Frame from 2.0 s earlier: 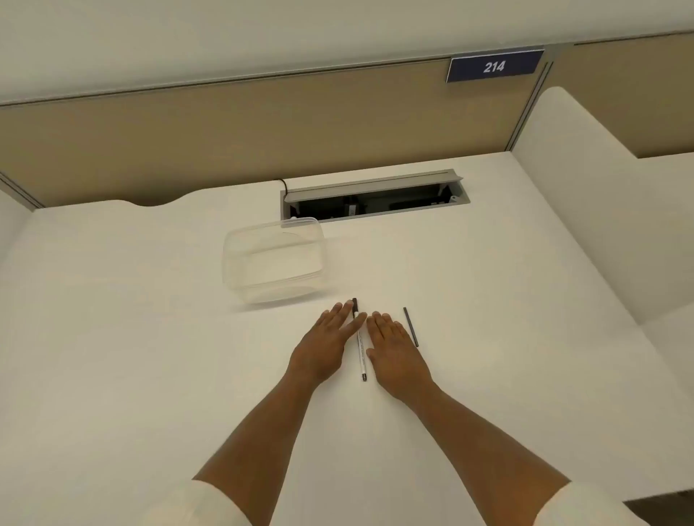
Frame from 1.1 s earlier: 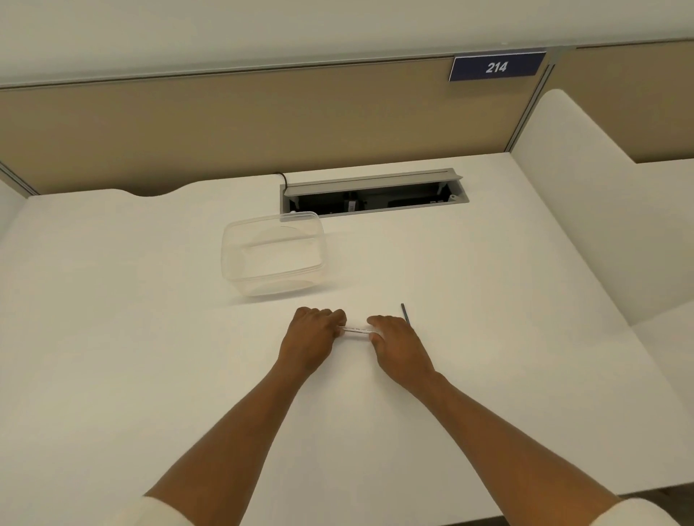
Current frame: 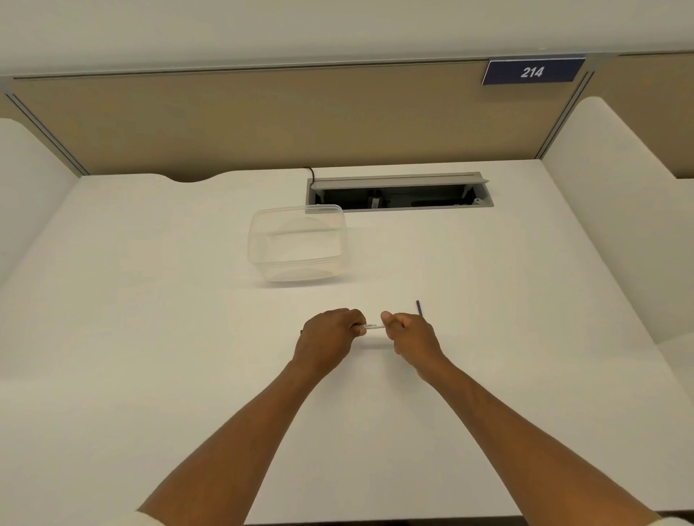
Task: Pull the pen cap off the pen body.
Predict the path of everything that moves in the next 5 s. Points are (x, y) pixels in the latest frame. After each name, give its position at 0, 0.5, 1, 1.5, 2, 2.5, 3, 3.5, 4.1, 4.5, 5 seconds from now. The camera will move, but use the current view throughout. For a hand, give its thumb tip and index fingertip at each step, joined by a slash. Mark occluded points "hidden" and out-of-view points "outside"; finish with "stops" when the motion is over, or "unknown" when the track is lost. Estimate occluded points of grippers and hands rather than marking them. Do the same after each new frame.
white pen barrel with black cap: (362, 326) (360, 324) (340, 315) (336, 319) (335, 325) (335, 319) stops
short black pen end cap: hidden hidden (376, 314) (371, 319) (365, 323) (369, 318) stops
left hand: (359, 323)/(359, 328) (354, 321)/(357, 334) (346, 311)/(348, 319) (340, 317)/(344, 325) (331, 321)/(336, 333) (336, 316)/(341, 328) (336, 315)/(339, 325) (340, 319)/(342, 328) (338, 318)/(339, 326) stops
right hand: (385, 312)/(395, 338) (380, 309)/(390, 333) (382, 305)/(377, 331) (371, 311)/(373, 331) (367, 328)/(366, 327) (371, 314)/(371, 333) (370, 314)/(369, 324) (368, 318)/(368, 328) (363, 315)/(365, 333) (365, 323)/(366, 320) (364, 319)/(366, 326)

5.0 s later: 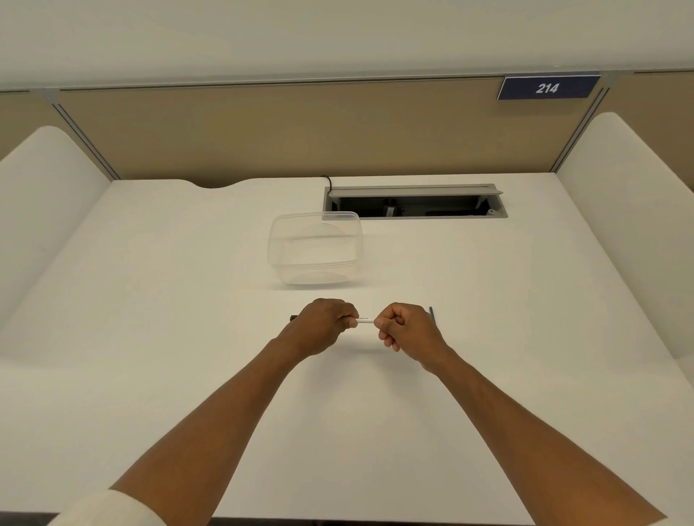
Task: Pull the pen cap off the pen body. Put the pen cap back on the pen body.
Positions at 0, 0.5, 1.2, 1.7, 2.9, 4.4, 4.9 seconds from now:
white pen barrel with black cap: (346, 320) (348, 318) (348, 320) (319, 309) (326, 318) (386, 308) (390, 316)
short black pen end cap: (380, 320) (381, 320) (386, 313) (389, 309) (396, 316) hidden hidden
left hand: (352, 319)/(352, 327) (355, 316)/(354, 323) (353, 313)/(349, 330) (334, 302)/(329, 314) (335, 311)/(331, 322) (334, 320)/(327, 294) (357, 350)/(355, 316)
right hand: (379, 321)/(380, 329) (377, 313)/(379, 335) (383, 318)/(380, 327) (396, 300)/(405, 323) (398, 323)/(404, 329) (378, 326)/(375, 326) (376, 332)/(375, 332)

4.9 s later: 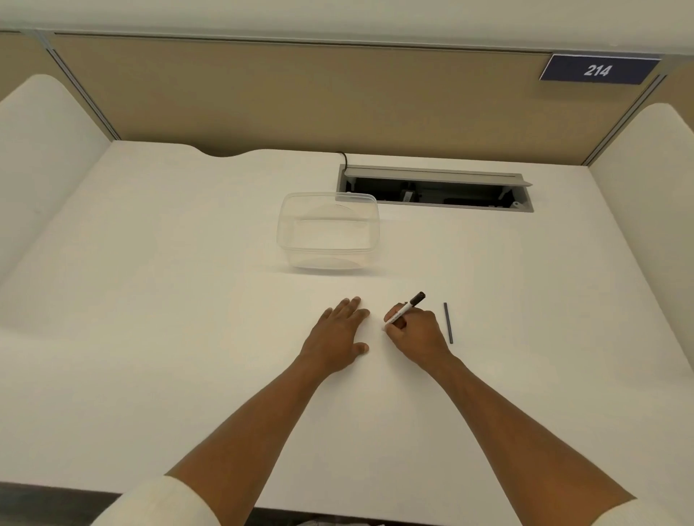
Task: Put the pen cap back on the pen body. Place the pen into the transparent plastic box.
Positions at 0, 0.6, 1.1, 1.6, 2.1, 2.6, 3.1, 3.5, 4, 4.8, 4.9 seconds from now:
white pen barrel with black cap: (403, 310) (403, 310) (410, 307) (418, 287) (428, 273) (422, 305) (416, 316) (413, 318) (403, 324) (396, 324) (395, 324)
thin blue pen refill: hidden hidden (382, 327) (386, 327) (386, 322) (384, 315) (384, 317) (384, 317) (385, 318) (379, 312) (381, 312)
left hand: (366, 343)/(365, 307) (366, 340)/(367, 309) (382, 329)/(382, 322) (381, 336)/(378, 335) (380, 336)/(378, 335) (383, 325)/(377, 318) (385, 324)/(377, 316) (386, 324)/(375, 315) (382, 324)/(370, 328) (371, 324)/(368, 324) (370, 324)/(367, 324)
right hand: (388, 326)/(387, 326) (388, 325)/(388, 325) (391, 324)/(390, 324) (398, 310)/(399, 314) (419, 306)/(427, 315) (414, 334)/(432, 343) (412, 343)/(430, 351) (410, 344)/(428, 353) (400, 344)/(416, 354) (393, 345)/(409, 348) (392, 345)/(409, 349)

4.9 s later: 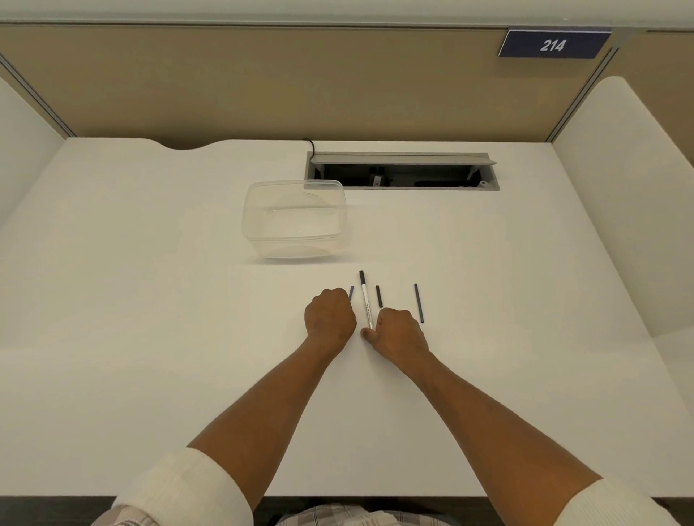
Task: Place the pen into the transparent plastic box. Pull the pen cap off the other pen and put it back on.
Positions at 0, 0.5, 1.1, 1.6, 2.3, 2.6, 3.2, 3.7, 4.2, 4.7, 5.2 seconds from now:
thin blue pen refill: (350, 296) (343, 298) (330, 278) (308, 225) (307, 226) (303, 236) (301, 242) stops
left hand: (341, 309)/(338, 310) (332, 310)/(329, 313) (319, 282)/(313, 280) (293, 222)/(293, 225) (293, 227)/(292, 229) (288, 237)/(286, 236) (288, 235)/(288, 232) (295, 204)/(304, 208) (341, 246)/(348, 240) (350, 301)/(371, 293) (363, 319)/(368, 313)
right hand: (364, 328)/(381, 331) (366, 311)/(378, 319) (343, 272)/(336, 269) (323, 224)/(321, 227) (322, 216)/(321, 218) (319, 220)/(317, 222) (307, 221)/(311, 220) (326, 194)/(322, 200) (367, 233)/(365, 236) (387, 299)/(386, 305) (410, 316)/(408, 324)

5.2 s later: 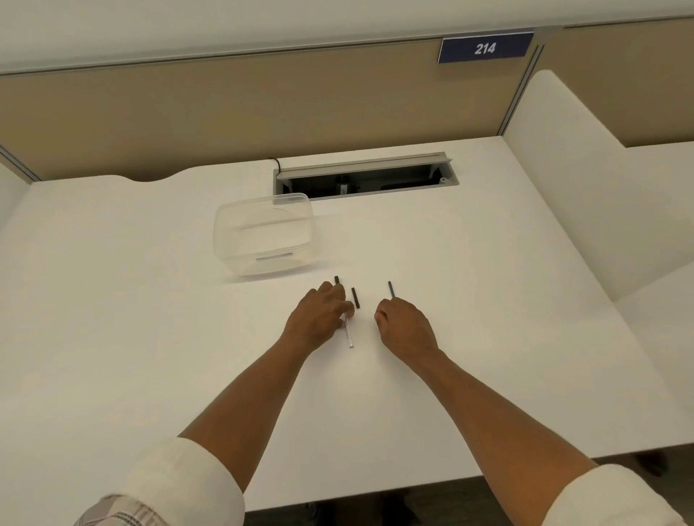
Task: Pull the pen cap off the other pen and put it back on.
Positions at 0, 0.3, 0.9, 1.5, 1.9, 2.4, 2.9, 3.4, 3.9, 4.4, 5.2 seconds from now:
white pen barrel with black cap: (344, 313) (334, 325) (319, 301) (311, 302) (307, 309) (305, 302) (305, 292) stops
thin blue pen refill: (391, 291) (391, 291) (392, 296) (387, 298) (393, 299) (381, 294) (356, 290) (354, 292) (354, 284) (341, 281) hidden
left hand: (342, 321)/(346, 315) (332, 316)/(335, 321) (323, 301)/(320, 297) (316, 302)/(313, 299) (311, 307)/(311, 306) (308, 302)/(307, 301) (306, 289)/(308, 291) (303, 285)/(305, 289) (310, 289)/(308, 288) stops
right hand: (386, 311)/(384, 320) (394, 306)/(396, 316) (397, 305)/(405, 306) (399, 305)/(400, 310) (388, 306)/(401, 306) (397, 300)/(397, 300) (370, 300)/(363, 299) (369, 299)/(362, 300) (366, 293)/(355, 282) (358, 281)/(352, 284) (348, 290)/(343, 289)

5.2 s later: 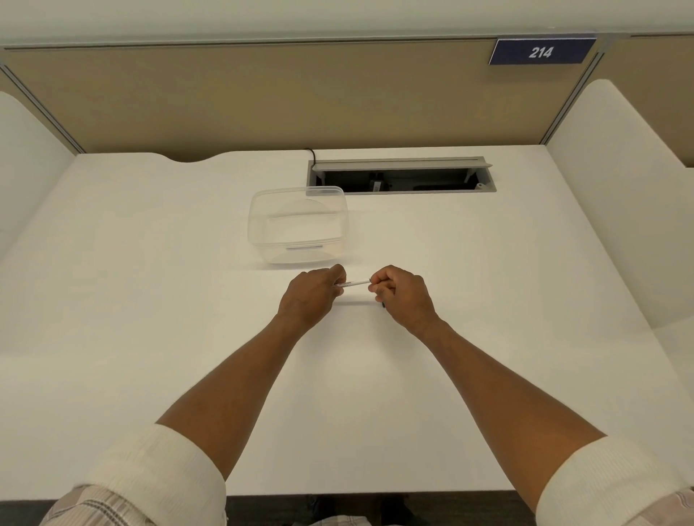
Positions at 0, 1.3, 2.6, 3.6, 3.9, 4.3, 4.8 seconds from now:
white pen barrel with black cap: (336, 286) (322, 285) (328, 288) (337, 290) (338, 288) (338, 287) (343, 286)
short black pen end cap: (383, 303) (377, 282) (372, 279) (379, 286) (379, 284) (377, 283) hidden
left hand: (337, 286)/(337, 283) (326, 285)/(326, 284) (331, 290)/(332, 287) (341, 291)/(346, 290) (341, 290)/(346, 291) (339, 288)/(344, 290) (345, 287)/(350, 287)

